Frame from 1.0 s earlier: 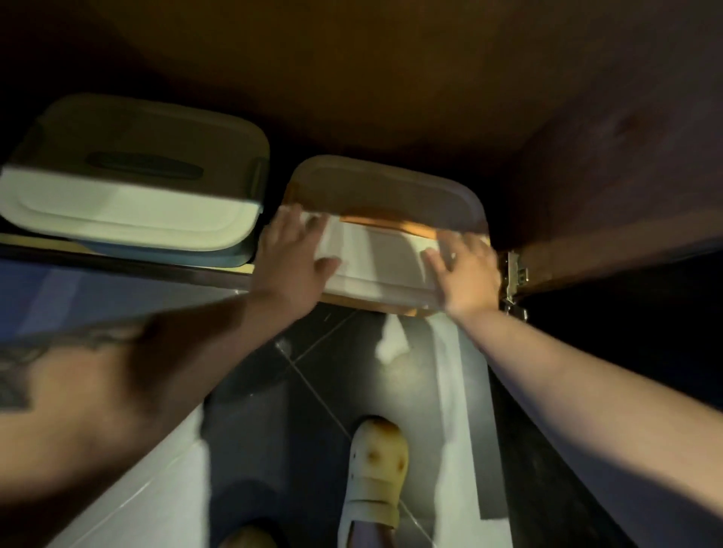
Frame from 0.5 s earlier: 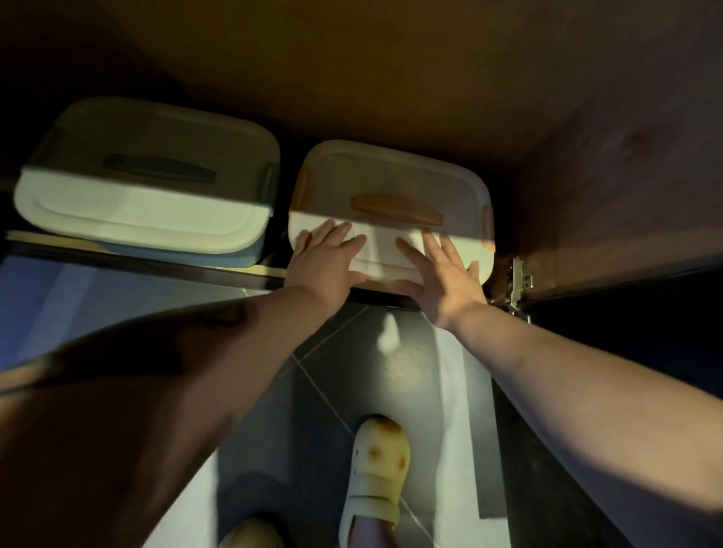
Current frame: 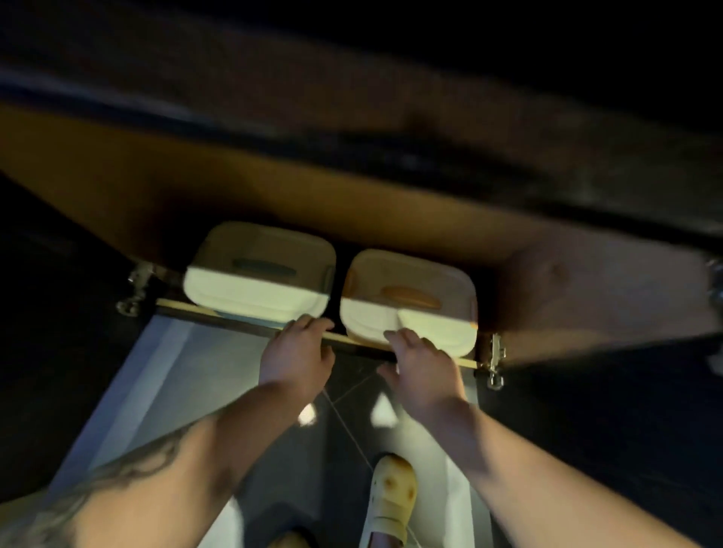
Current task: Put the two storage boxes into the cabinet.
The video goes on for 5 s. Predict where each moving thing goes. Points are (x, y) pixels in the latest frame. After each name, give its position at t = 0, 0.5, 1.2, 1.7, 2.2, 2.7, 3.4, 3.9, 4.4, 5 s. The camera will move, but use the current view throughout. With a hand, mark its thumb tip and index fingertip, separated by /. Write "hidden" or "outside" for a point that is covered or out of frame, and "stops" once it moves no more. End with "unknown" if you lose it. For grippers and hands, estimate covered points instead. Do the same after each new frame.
dark cabinet door with inner lip: (56, 339) (56, 339) outside outside outside outside hidden hidden hidden outside
plain dark cabinet door: (621, 429) (621, 429) (621, 429) (621, 429) (621, 429) (621, 429) outside outside outside (649, 428)
left hand: (328, 343)/(335, 316) outside unknown
right hand: (379, 362)/(383, 331) outside unknown

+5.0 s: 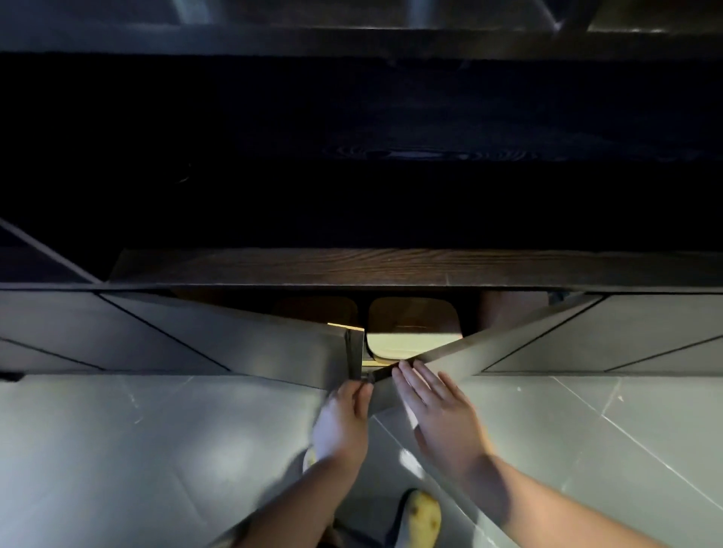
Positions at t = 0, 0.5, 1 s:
dark cabinet door with inner lip: (260, 341) (236, 318) (225, 308)
plain dark cabinet door: (480, 348) (478, 328) (474, 321)
left hand: (365, 386)/(368, 386) (361, 354)/(360, 325) (363, 335)/(373, 301)
right hand: (418, 440)/(399, 385) (386, 378)/(387, 317) (400, 350)/(384, 291)

